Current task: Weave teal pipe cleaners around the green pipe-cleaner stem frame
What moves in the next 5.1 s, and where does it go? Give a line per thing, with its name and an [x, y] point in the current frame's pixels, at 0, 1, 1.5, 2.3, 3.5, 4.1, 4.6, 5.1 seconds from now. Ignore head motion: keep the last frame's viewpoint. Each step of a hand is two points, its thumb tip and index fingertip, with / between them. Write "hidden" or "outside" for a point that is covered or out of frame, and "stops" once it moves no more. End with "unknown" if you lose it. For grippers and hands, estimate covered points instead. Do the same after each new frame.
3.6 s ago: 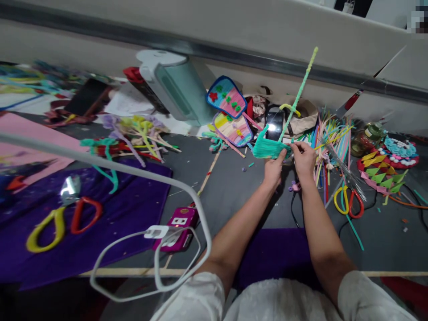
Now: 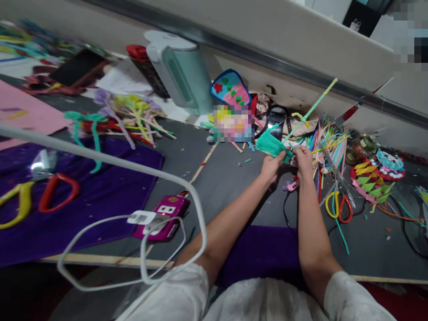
left hand: [288, 151]/[287, 150] [281, 145]/[278, 144] [284, 148]/[283, 145] [287, 150]/[284, 148] [283, 149]/[279, 148] [284, 149]/[282, 144] [284, 149]/[282, 147] [288, 150]/[285, 148]

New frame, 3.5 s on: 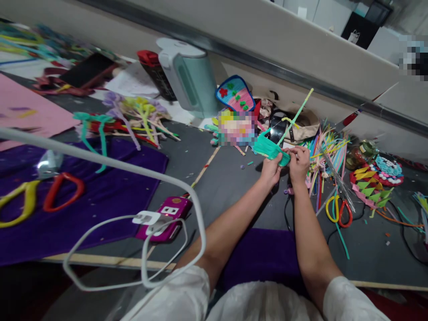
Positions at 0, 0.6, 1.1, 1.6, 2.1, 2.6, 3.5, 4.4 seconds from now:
left hand: [285, 153]/[281, 152] [286, 153]/[284, 148] [286, 153]/[284, 151] [290, 154]/[288, 152] [288, 153]/[286, 150] [290, 153]/[287, 152] [290, 155]/[286, 151] [290, 153]/[288, 145]
right hand: [293, 152]/[289, 151] [294, 151]/[298, 150] [296, 149]/[298, 152] [295, 151]/[294, 151] [296, 149]/[295, 152] [296, 150]/[296, 150] [295, 149]/[296, 152] [299, 152]/[299, 154]

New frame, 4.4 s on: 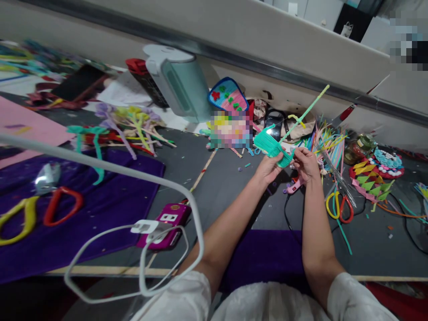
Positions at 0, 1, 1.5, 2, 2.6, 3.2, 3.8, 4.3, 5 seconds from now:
teal woven craft on green stem frame: [274, 146] [280, 156] stops
left hand: [286, 152]/[284, 144] [271, 147]/[268, 150] [273, 149]/[269, 152] [272, 148]/[271, 151] [277, 145]/[281, 149] [275, 147]/[279, 149] [275, 165]/[278, 145] [279, 155]/[279, 150] [275, 153]/[276, 150]

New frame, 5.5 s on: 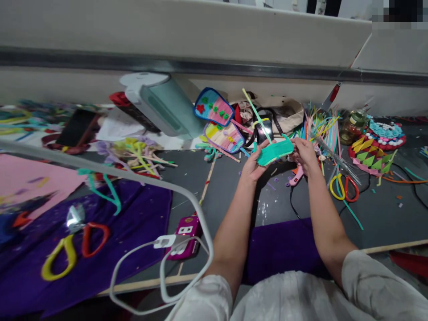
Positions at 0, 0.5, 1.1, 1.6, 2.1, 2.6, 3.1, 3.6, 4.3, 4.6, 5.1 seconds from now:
left hand: [261, 144]/[268, 139] [254, 141]/[269, 139] [251, 142]/[269, 142] [251, 143]/[270, 144] [252, 144]/[270, 145] [251, 145]/[270, 145] [252, 144]/[270, 144] [253, 144]/[271, 143] [254, 141]/[271, 142] [254, 141]/[271, 141] [259, 142]/[272, 144]
right hand: [293, 136]/[289, 143] [302, 137]/[301, 137] [322, 139]/[320, 139] [311, 147]/[311, 146] [313, 150]/[310, 148] [310, 152]/[308, 149] [323, 154]/[318, 151] [313, 149]/[311, 149] [315, 151]/[314, 150] [324, 144]/[322, 146] [372, 121]/[368, 127]

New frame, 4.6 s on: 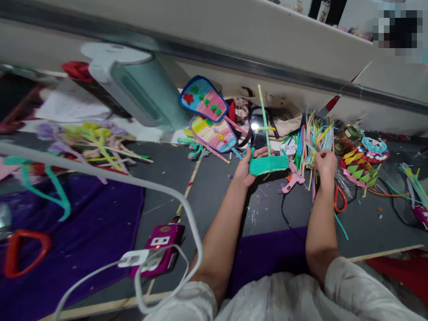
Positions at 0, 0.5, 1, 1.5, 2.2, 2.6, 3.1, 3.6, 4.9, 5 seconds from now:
teal woven craft on green stem frame: [270, 164] [270, 164] [275, 163] [278, 163] [277, 163] [278, 165] [278, 164] [279, 165] [276, 163] [275, 163]
long teal pipe cleaner: hidden [316, 143] [296, 144] [285, 145] [326, 145] [308, 146] [297, 146] [291, 148] [273, 153] [273, 153]
left hand: [249, 145]/[267, 146] [255, 146]/[268, 150] [263, 151]/[271, 144] [264, 146]/[273, 144] [271, 162]/[270, 140] [274, 164]/[273, 144] [274, 165]/[268, 150] [275, 165]/[272, 146] [272, 160]/[268, 142] [273, 161]/[269, 143]
right hand: [319, 154]/[317, 157] [372, 145]/[366, 148] [321, 137]/[322, 143] [291, 143]/[291, 144] [334, 136]/[331, 144] [319, 137]/[318, 145] [305, 140]/[307, 147] [307, 140]/[309, 144] [288, 144]/[288, 147] [287, 143]/[288, 148]

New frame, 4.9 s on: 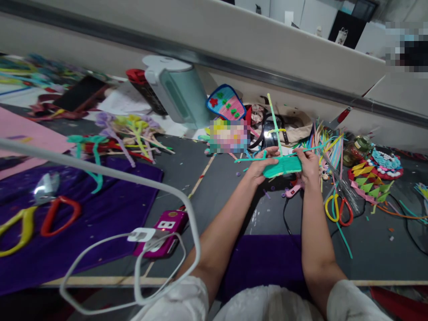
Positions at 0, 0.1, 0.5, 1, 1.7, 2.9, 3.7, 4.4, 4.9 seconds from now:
teal woven craft on green stem frame: [282, 166] [282, 166] [281, 164] [281, 156] [277, 155] [276, 155] [277, 155] [276, 156] [276, 160]
long teal pipe cleaner: [281, 156] [281, 156] [281, 154] [283, 148] [284, 149] [283, 148] [283, 149] [275, 150] [280, 151]
left hand: [279, 162]/[277, 145] [280, 163]/[279, 146] [279, 161]/[277, 146] [281, 159]/[281, 145] [275, 156]/[270, 142] [275, 154]/[268, 140] [276, 154]/[269, 141] [282, 161]/[276, 161] [282, 158]/[278, 155]
right hand: [296, 147]/[295, 152] [296, 147]/[296, 152] [299, 146]/[295, 151] [302, 146]/[296, 149] [302, 145]/[300, 151] [299, 148]/[299, 149] [300, 148]/[299, 150] [279, 154]/[274, 150] [283, 150]/[281, 152]

